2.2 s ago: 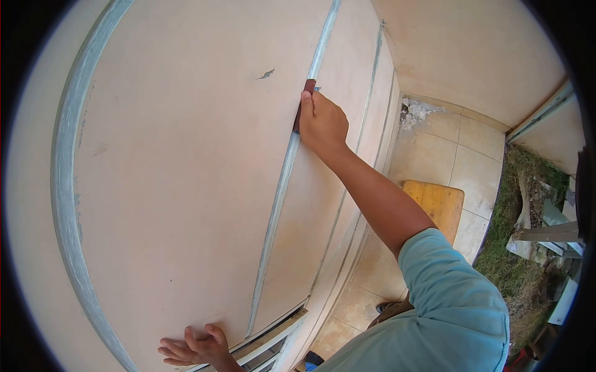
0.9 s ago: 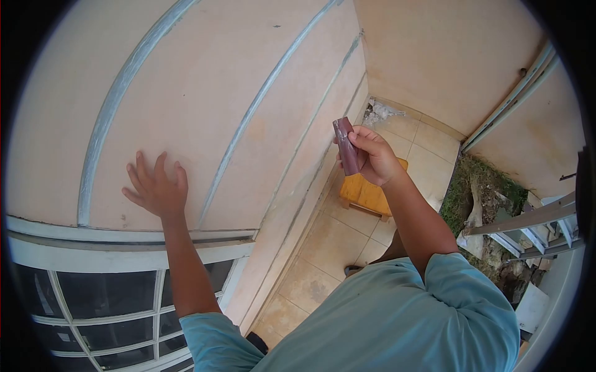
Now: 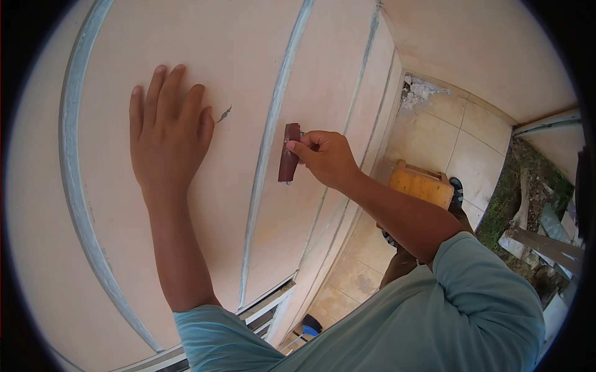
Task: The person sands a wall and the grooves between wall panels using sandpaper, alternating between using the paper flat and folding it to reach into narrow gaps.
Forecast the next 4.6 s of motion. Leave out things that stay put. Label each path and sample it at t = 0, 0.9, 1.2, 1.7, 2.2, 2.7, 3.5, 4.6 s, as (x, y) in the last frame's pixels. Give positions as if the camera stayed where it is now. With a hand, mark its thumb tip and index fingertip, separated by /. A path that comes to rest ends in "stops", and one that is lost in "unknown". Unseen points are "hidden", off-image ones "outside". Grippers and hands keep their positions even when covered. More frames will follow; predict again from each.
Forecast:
reddish-brown sandpaper: (290, 153) (280, 95) (282, 90) (272, 138) (278, 121) (278, 117) (281, 119) (279, 124)
left hand: (201, 108)/(200, 90) (220, 102)/(216, 73) (221, 101)/(217, 73) (220, 99)/(216, 70) (221, 99)/(216, 70) (220, 99)/(219, 72) (213, 93)/(216, 69) (218, 98)/(216, 70)
right hand: (291, 145)/(297, 153) (280, 95)/(283, 109) (281, 93)/(282, 109) (276, 116)/(278, 130) (279, 118)/(280, 125) (279, 103)/(279, 113) (279, 104)/(285, 114) (280, 107)/(282, 118)

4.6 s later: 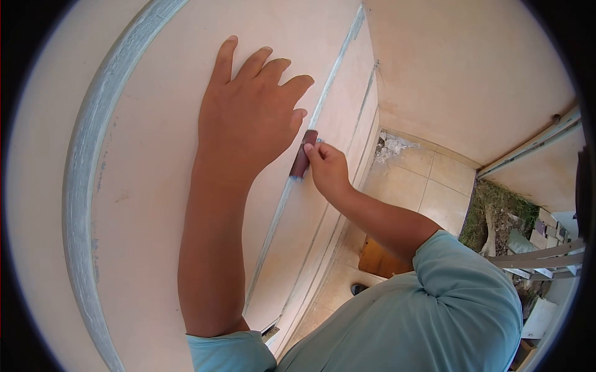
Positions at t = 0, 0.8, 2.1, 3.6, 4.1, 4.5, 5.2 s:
reddish-brown sandpaper: (303, 154) (316, 129) (319, 105) (332, 75) (328, 84) (311, 130) (335, 137)
right hand: (309, 138)/(306, 149) (314, 129)/(312, 142) (319, 104)/(317, 112) (332, 78)/(328, 88) (327, 85)/(324, 93) (313, 123)/(313, 121) (350, 129)/(338, 121)

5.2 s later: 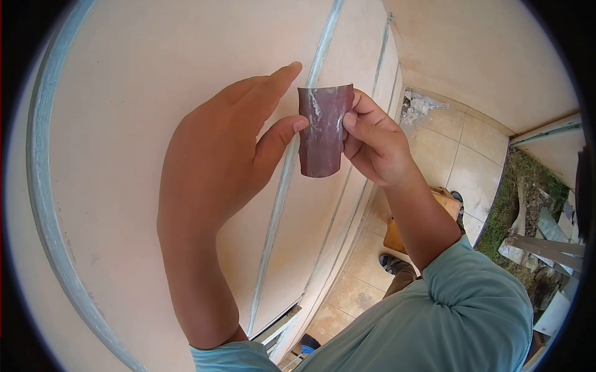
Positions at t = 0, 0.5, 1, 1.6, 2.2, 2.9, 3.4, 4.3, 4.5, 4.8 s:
reddish-brown sandpaper: (323, 129) (364, 81) (358, 88) (390, 195) (377, 214) (349, 136) (303, 112) (305, 94) (320, 48) (310, 85)
left hand: (295, 121)/(297, 88) (295, 115)/(281, 84) (286, 124)/(275, 107) (268, 108)/(269, 102) (270, 109)/(270, 109) (269, 113)/(272, 107) (273, 114)/(273, 110) (275, 116)/(276, 112) stops
right hand: (348, 113)/(330, 102) (367, 93)/(367, 90) (352, 101)/(355, 91) (390, 203)/(390, 197) (375, 215)/(376, 217) (349, 134)/(351, 129) (305, 102)/(312, 114) (309, 81)/(312, 92) (324, 38)/(325, 50) (313, 76)/(315, 87)

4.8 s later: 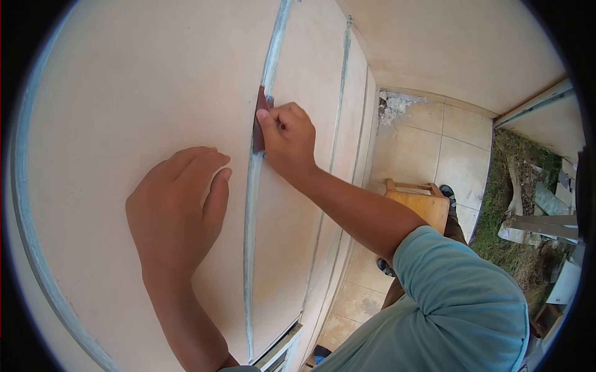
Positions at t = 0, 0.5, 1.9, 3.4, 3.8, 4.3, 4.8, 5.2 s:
reddish-brown sandpaper: (261, 119) (271, 57) (276, 33) (262, 101) (259, 130) (279, 37) (261, 112) (260, 140)
left hand: (217, 172)/(217, 165) (218, 170)/(218, 163) (220, 173)/(221, 158) (223, 173)/(222, 154) (227, 174)/(223, 153) (230, 175)/(224, 155) (234, 181)/(224, 158) (236, 186)/(227, 160)
right hand: (262, 109)/(267, 119) (273, 50)/(275, 64) (277, 46)/(275, 44) (225, 174)/(270, 94) (229, 213)/(266, 123) (257, 58)/(284, 30) (235, 165)/(270, 89) (233, 198)/(260, 110)

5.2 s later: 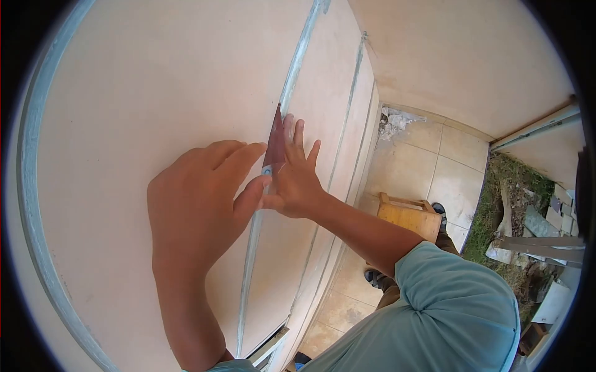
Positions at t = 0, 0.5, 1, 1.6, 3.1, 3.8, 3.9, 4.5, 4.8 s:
reddish-brown sandpaper: (276, 139) (307, 37) (312, 15) (267, 173) outside (294, 228) (329, 245) (396, 277) (425, 259)
left hand: (258, 179)/(253, 153) (265, 189)/(255, 157) (257, 182)/(253, 159) (237, 174)/(249, 153) (265, 225)/(265, 175) (254, 187)/(252, 156) (261, 220)/(259, 192) (381, 288)/(375, 283) (421, 270)/(413, 260)
right hand: (245, 193)/(278, 112) (274, 59)/(311, 24) (282, 36)/(306, 14) (238, 224)/(274, 147) outside (306, 251)/(289, 202) (371, 241)/(315, 224) (424, 229)/(374, 272) (430, 243)/(412, 249)

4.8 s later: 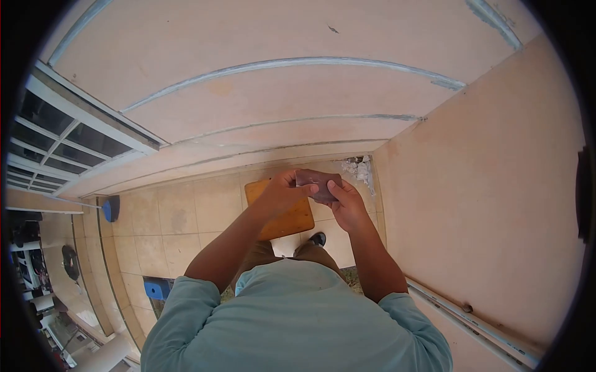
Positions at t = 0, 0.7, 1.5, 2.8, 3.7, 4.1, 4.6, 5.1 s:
reddish-brown sandpaper: (319, 185) (303, 158) (263, 67) (314, 63) (333, 64) (336, 63) (346, 64) (359, 64)
left hand: (313, 183)/(315, 176) (303, 157)/(302, 153) (276, 65)/(255, 70) (379, 61)/(320, 55) (396, 68)/(344, 47) (394, 76)/(353, 57) (356, 69)/(352, 64) (398, 72)/(376, 63)
right hand: (334, 179)/(317, 175) (369, 110)/(369, 100) outside (338, 4)/outside (340, 1)/outside (348, 4)/outside (359, 6)/(352, 1) (368, 9)/(360, 4)

